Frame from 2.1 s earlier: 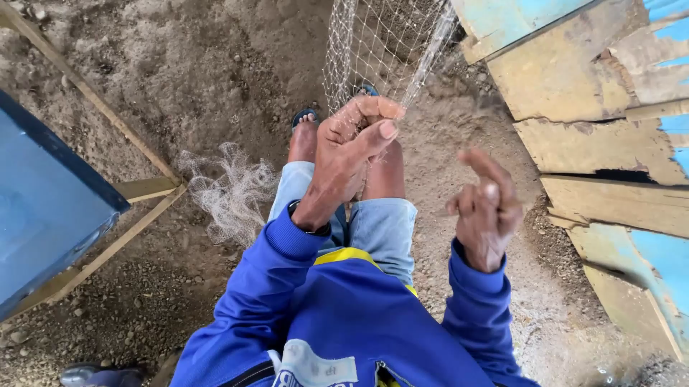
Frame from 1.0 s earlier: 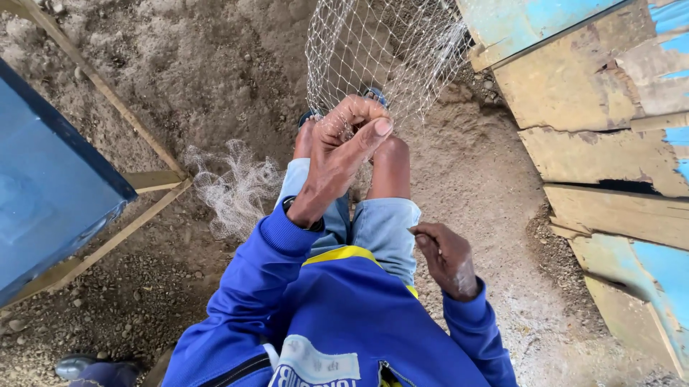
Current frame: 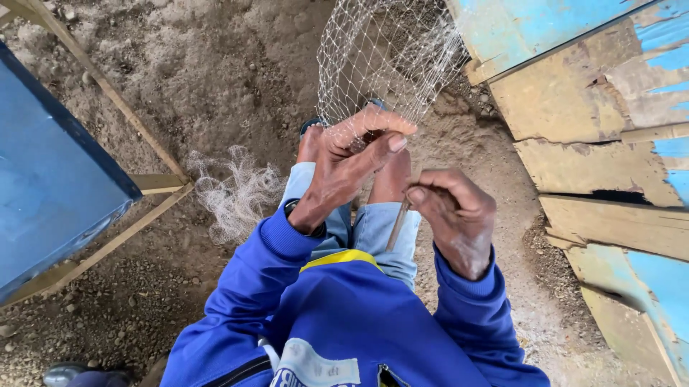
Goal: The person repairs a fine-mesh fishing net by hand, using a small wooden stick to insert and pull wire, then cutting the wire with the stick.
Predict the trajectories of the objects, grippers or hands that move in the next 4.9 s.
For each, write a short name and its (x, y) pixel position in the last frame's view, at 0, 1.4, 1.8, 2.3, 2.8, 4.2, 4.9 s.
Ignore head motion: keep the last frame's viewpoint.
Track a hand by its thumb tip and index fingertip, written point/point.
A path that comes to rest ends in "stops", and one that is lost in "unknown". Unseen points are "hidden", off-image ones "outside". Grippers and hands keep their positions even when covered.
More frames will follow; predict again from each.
white fine-mesh fishing net: (388, 60) (405, 67) (381, 54) (385, 59) (383, 57) (349, 56) (361, 63)
thin wooden stick: (403, 213) (412, 158) (588, 155) (412, 140) (413, 145) (569, 151) (486, 224)
left hand: (399, 144)/(410, 128) (408, 146)/(419, 135) (385, 134)/(392, 124) (386, 132)/(401, 122) (382, 131)/(396, 127) (346, 125)/(353, 119) (357, 123)/(368, 116)
right hand: (415, 190)/(417, 181) (467, 116)/(467, 115) (681, 147)/(688, 116) (432, 147)/(421, 140) (425, 151)/(418, 148) (587, 147)/(592, 137) (495, 205)/(489, 200)

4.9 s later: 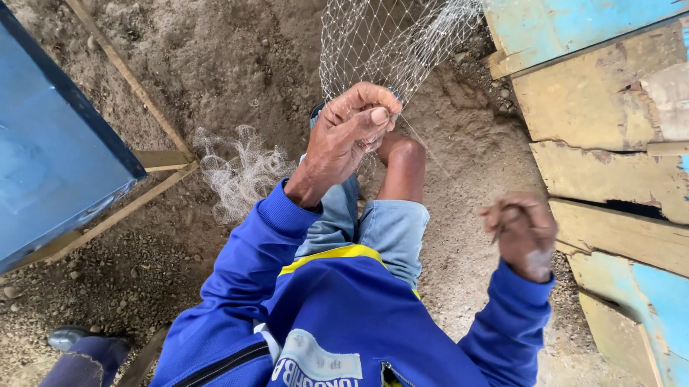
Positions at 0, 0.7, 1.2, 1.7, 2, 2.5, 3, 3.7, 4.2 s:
white fine-mesh fishing net: (392, 45) (401, 56) (385, 44) (388, 46) (392, 55) (397, 60) (386, 55) (394, 47) (397, 53)
thin wooden stick: (500, 226) (412, 234) (492, 209) (497, 213) (432, 234) (387, 259) (405, 257) (422, 128) (423, 131)
left hand: (382, 111)/(393, 104) (404, 129)/(406, 121) (384, 106)/(392, 103) (388, 111)/(392, 106) (393, 127)/(394, 118) (398, 138)/(401, 133) (392, 134)/(391, 126) (409, 135)/(405, 134) (413, 138)/(412, 138)
right hand: (511, 206)/(505, 201) (417, 243)/(408, 232) (497, 219)/(497, 208) (506, 226)/(501, 213) (441, 247)/(439, 232) (405, 270)/(391, 252) (419, 280)/(406, 258) (428, 131)/(433, 128) (431, 126)/(438, 121)

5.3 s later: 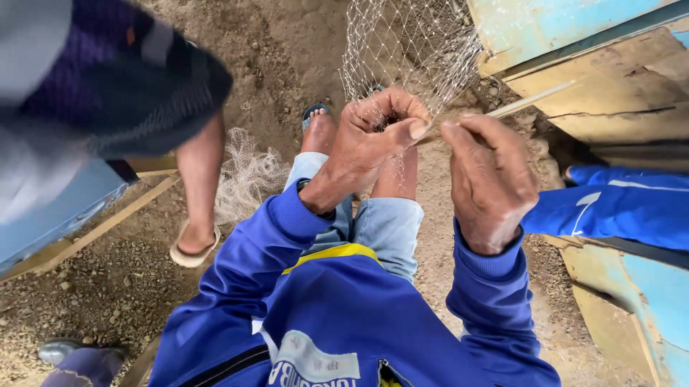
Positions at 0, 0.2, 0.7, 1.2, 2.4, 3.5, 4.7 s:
white fine-mesh fishing net: (409, 52) (405, 51) (408, 53) (409, 54) (418, 62) (420, 63) (411, 66)
thin wooden stick: (497, 113) (459, 148) (450, 253) (387, 278) (386, 224) (470, 154) (414, 231)
left hand: (421, 129)/(421, 125) (415, 124)/(413, 120) (421, 133)/(420, 124) (420, 136)/(422, 131) (423, 139)/(422, 134) (427, 146)/(418, 149) (423, 141)/(418, 146)
right hand: (449, 130)/(445, 131) (444, 181)/(452, 170) (432, 274)/(438, 292) (393, 285)/(383, 270) (389, 233)/(379, 229) (453, 132)/(446, 124) (423, 219)/(413, 208)

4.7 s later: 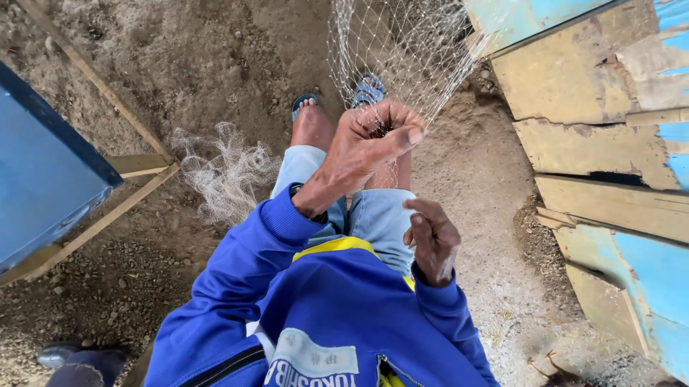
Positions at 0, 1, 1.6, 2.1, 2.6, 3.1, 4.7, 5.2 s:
white fine-mesh fishing net: (403, 58) (401, 66) (410, 59) (390, 52) (392, 56) (400, 56) (378, 56) (379, 57)
thin wooden stick: (411, 226) hidden hidden hidden (426, 148) (424, 148) (620, 281) (634, 298)
left hand: (418, 136)/(412, 142) (415, 140)/(420, 137) (424, 165)/(426, 148) (397, 144)/(413, 135) (400, 141)/(415, 132) (418, 140)/(428, 131) (399, 143)/(404, 124) (403, 149)/(403, 131)
right hand: (419, 214)/(410, 203) (430, 224)/(425, 210) (342, 336)/(333, 329) (451, 155)/(458, 153) (431, 151)/(436, 147) (426, 146)/(441, 128) outside outside

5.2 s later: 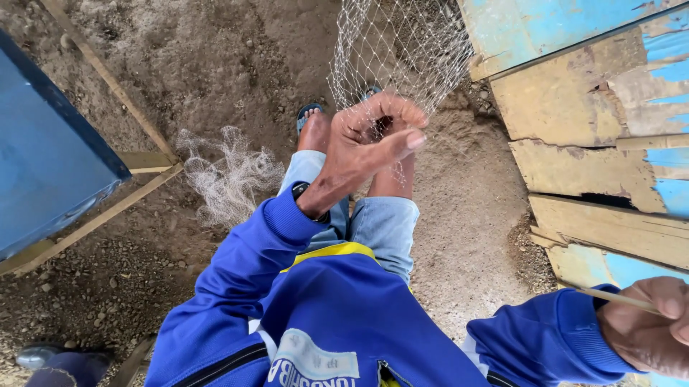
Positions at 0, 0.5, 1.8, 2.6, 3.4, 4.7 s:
white fine-mesh fishing net: (401, 54) (402, 53) (431, 58) (423, 50) (424, 56) (420, 55)
thin wooden stick: (630, 302) (622, 283) (301, 178) (468, 131) (457, 118) (566, 85)
left hand: (418, 144)/(418, 127) (419, 142)/(419, 140) (391, 160)/(422, 130) (437, 134)/(426, 143) (439, 133)/(431, 139) (429, 137)/(428, 135)
right hand: outside/(688, 345) (605, 298)/(625, 311) (323, 204)/(299, 174) (478, 128)/(477, 129) (440, 132)/(448, 118) (496, 107)/(492, 106)

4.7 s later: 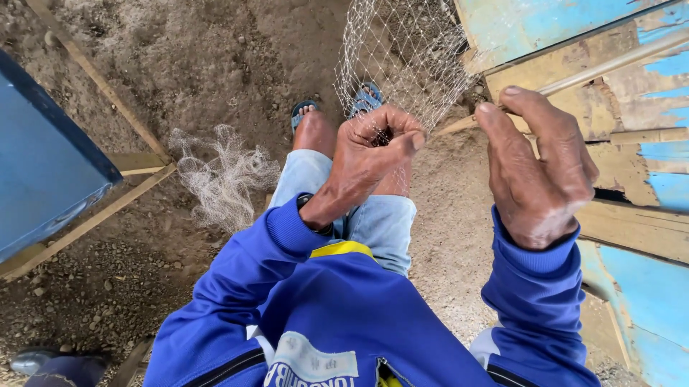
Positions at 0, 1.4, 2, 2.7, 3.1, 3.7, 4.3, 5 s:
white fine-mesh fishing net: (407, 60) (397, 64) (396, 66) (394, 65) (390, 60) (393, 61) (401, 68) (414, 79)
thin wooden stick: (554, 88) (541, 88) (537, 87) (456, 100) (381, 235) (507, 273) hidden hidden
left hand: (419, 144)/(418, 141) (414, 146)/(413, 142) (414, 147)/(412, 144) (415, 152)/(416, 141) (411, 145)/(411, 135) (409, 148)/(414, 135) (415, 154)/(420, 142) (418, 168)/(425, 158)
right hand: (486, 111)/(481, 111) (467, 112)/(466, 113) (467, 110)/(464, 111) (419, 140)/(418, 133) (360, 283)/(366, 281) (539, 267)/(518, 253) (459, 270)/(443, 249) (395, 269)/(387, 254)

